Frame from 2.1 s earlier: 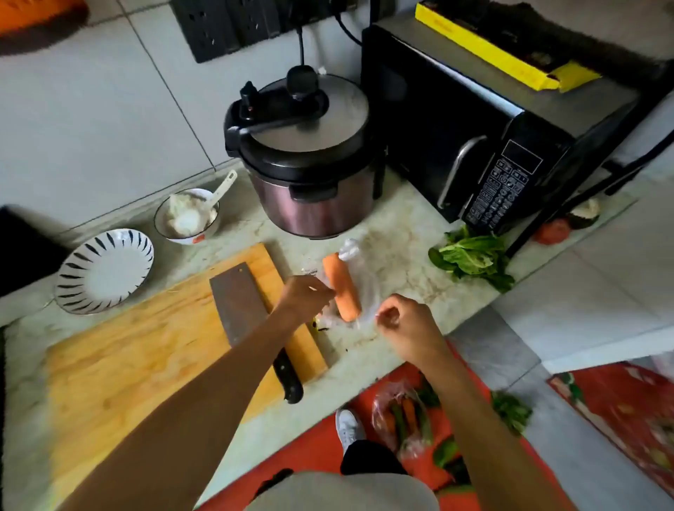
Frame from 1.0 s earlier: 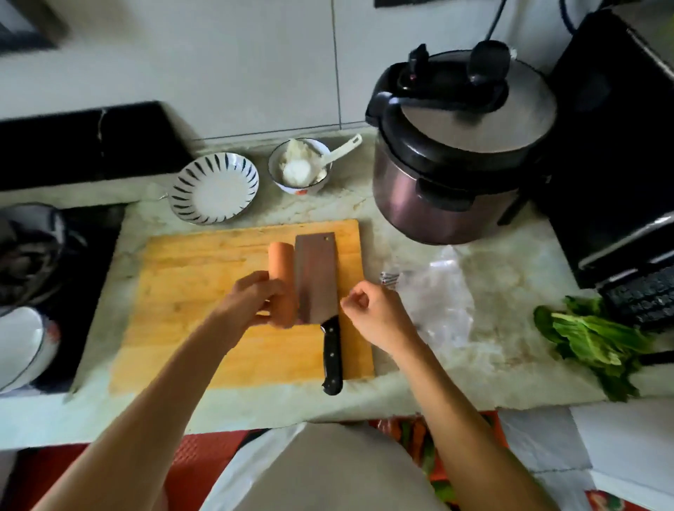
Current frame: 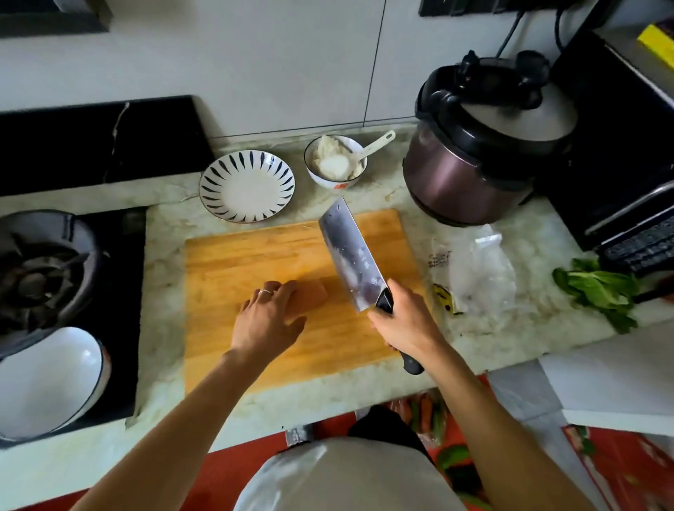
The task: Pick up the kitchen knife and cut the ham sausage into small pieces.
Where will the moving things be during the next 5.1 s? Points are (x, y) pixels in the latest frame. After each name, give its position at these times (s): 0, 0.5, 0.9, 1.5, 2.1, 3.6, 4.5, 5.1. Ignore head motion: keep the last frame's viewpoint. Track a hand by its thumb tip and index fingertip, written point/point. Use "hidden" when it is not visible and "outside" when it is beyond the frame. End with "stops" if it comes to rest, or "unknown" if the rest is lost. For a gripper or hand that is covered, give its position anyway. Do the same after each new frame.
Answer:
ham sausage: (296, 301) (295, 292) (297, 291) stops
black-handled cleaver: (361, 272) (346, 262) (338, 264) (334, 263) (338, 262) (337, 263) stops
left hand: (303, 318)/(292, 282) (312, 297)/(303, 265) (308, 300)/(309, 272) (310, 297)/(313, 268) (310, 304)/(312, 273) (304, 301)/(310, 274) stops
right hand: (376, 310)/(388, 310) (364, 297)/(361, 274) (355, 287)/(357, 288) (364, 290)/(368, 297) (361, 290)/(377, 303) (355, 290)/(367, 299) (352, 291)/(363, 301) (351, 289)/(357, 298)

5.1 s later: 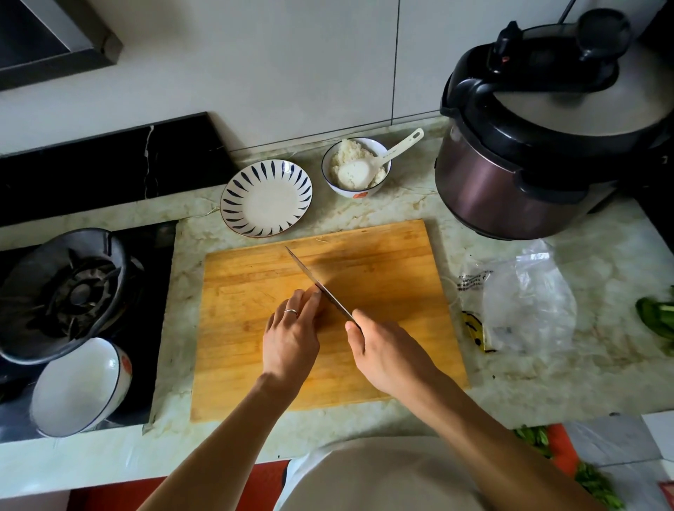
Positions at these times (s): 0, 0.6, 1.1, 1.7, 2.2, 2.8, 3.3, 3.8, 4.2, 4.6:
black-handled cleaver: (326, 292) (327, 292) (343, 282) (360, 297) (374, 291) (399, 273) (365, 292) (358, 300) stops
small sausage end piece: hidden hidden hidden (336, 273) (331, 267) (362, 300) (353, 304) stops
left hand: (306, 320)/(315, 292) (304, 326)/(314, 293) (306, 324)/(310, 289) (345, 281)/(347, 259) (335, 269)/(346, 248) (360, 313)/(365, 284) (347, 341)/(354, 310) (349, 343)/(354, 309) (352, 339)/(357, 305) (354, 340)/(358, 308)
right hand: (347, 321)/(355, 331) (348, 326)/(355, 328) (367, 313)/(384, 329) (372, 332)/(373, 296) (384, 323)/(387, 289) (409, 309)/(414, 304) (385, 323)/(388, 337) (381, 330)/(392, 350) (381, 326)/(395, 348) (377, 328)/(379, 329)

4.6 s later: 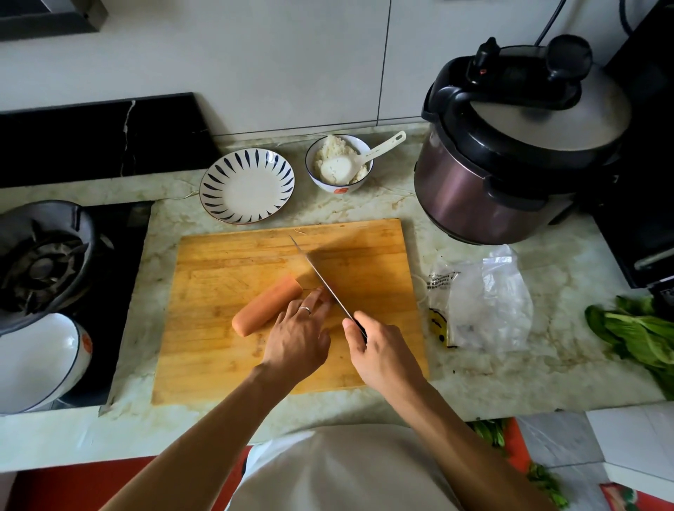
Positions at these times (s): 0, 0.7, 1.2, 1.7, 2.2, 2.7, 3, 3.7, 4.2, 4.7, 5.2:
ham sausage: (266, 307) (266, 307) (266, 307) (266, 307) (268, 303) (272, 300) (275, 302) (270, 301) (276, 294) (272, 294) (271, 297)
black-handled cleaver: (327, 287) (344, 276) (352, 278) (375, 272) (327, 274) (315, 282) (313, 283) (309, 289) (306, 280) (283, 290) (280, 295)
small sausage end piece: (323, 298) (322, 299) (325, 299) (349, 267) stops
small sausage end piece: hidden hidden (303, 310) (342, 284) stops
left hand: (324, 330)/(330, 299) (320, 322)/(330, 300) (310, 311)/(313, 297) (346, 299)/(342, 279) (282, 322)/(263, 288) (284, 313)/(273, 278) (275, 316)/(282, 282) (274, 293)/(235, 291) (272, 295)/(249, 274) (277, 294)/(254, 280) (274, 297)/(256, 277)
right hand: (346, 317)/(349, 319) (367, 304)/(367, 329) (376, 315)/(380, 304) (393, 306)/(392, 309) (350, 300)/(356, 309) (339, 309)/(344, 317) (337, 311)/(340, 305) (332, 314)/(336, 305) (329, 309)/(332, 315) (308, 317)/(326, 339) (307, 323)/(325, 345)

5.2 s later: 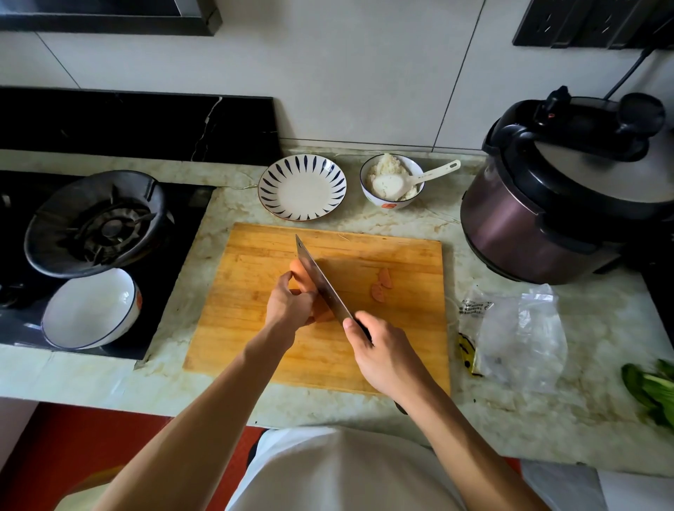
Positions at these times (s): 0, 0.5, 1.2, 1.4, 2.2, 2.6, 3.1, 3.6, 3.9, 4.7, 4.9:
black-handled cleaver: (325, 288) (323, 284) (319, 278) (318, 275) (314, 272) (313, 271) (311, 273) (313, 274) (314, 279) stops
left hand: (313, 292)/(298, 270) (309, 296)/(306, 272) (307, 292)/(297, 268) (303, 290)/(287, 257) (305, 295)/(303, 257) (303, 295)/(303, 258) (306, 299)/(306, 266) stops
right hand: (346, 319)/(359, 343) (339, 312)/(346, 330) (334, 307)/(341, 324) (332, 307)/(340, 324) (329, 304)/(335, 317) (328, 303)/(333, 316) (326, 304)/(330, 316) (325, 303)/(331, 318) (327, 309)/(332, 322) stops

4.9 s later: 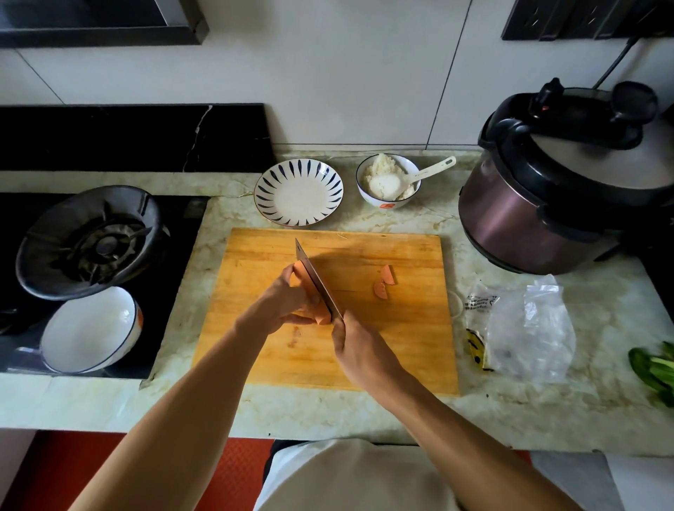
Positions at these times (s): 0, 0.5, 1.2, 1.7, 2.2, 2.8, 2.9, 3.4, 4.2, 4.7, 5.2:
ham sausage: (312, 294) (309, 294) (310, 294) hidden hidden (337, 285) (342, 284) (359, 279) (362, 293) (364, 292) (363, 276)
black-handled cleaver: (321, 289) (313, 280) (319, 285) (349, 272) (370, 275) (342, 307) (346, 309) (365, 305) (364, 321) (369, 322) (364, 319)
flat lengthwise slice of sausage: hidden hidden hidden (316, 299) (312, 299) (341, 314) stops
left hand: (314, 309)/(309, 271) (311, 307)/(310, 273) (312, 307)/(310, 277) (310, 287)/(292, 267) (291, 276)/(298, 255) (328, 293)/(343, 259) (333, 293)/(351, 263) (347, 285)/(356, 262) (375, 308)/(370, 280) (386, 310)/(383, 275) (385, 286)/(368, 278)
right hand: (334, 316)/(338, 328) (326, 310)/(331, 320) (334, 312)/(342, 326) (361, 294)/(367, 319) (381, 299)/(385, 321) (361, 334)/(368, 306) (362, 335)/(371, 305) (383, 336)/(389, 300) (392, 350)/(394, 312) (395, 347)/(396, 309) (393, 363)/(394, 321)

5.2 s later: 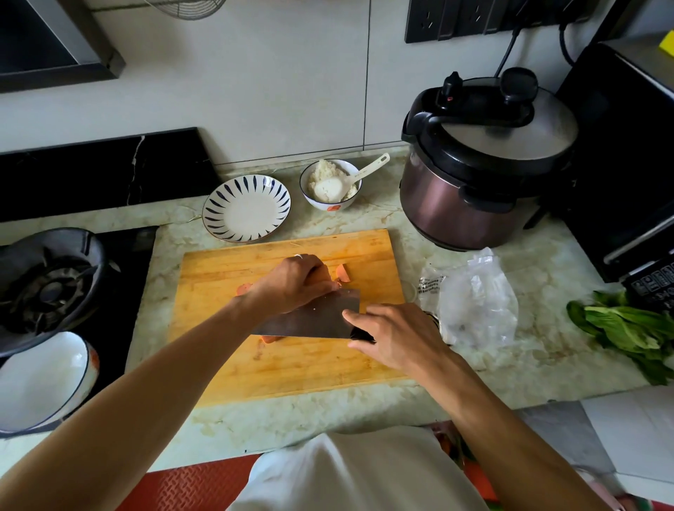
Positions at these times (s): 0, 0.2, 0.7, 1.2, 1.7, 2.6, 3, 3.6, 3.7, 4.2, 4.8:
ham sausage: (314, 277) (282, 281) (326, 323) (324, 324) (316, 305) (310, 308) (310, 310) (305, 310) stops
black-handled cleaver: (319, 318) (319, 317) (371, 266) (367, 270) (353, 268) (319, 281) (316, 295) (311, 302) (310, 302) (299, 300) (290, 295)
left hand: (335, 283)/(319, 278) (308, 245)/(297, 257) (345, 324)/(343, 311) (327, 325)/(334, 309) (313, 295)/(309, 299) (290, 312)/(291, 298) (305, 333)/(306, 304) (305, 334)/(308, 301) (305, 335)/(307, 302) (302, 336)/(306, 304) (294, 333)/(297, 308)
right hand: (353, 355)/(347, 315) (356, 350)/(353, 312) (382, 298)/(387, 296) (376, 300)/(381, 304) (365, 296)/(367, 309) (337, 305)/(336, 318) (336, 319)/(335, 337) (333, 329)/(336, 349) (334, 331)/(338, 352) (320, 330)/(324, 350) (313, 323)/(310, 342)

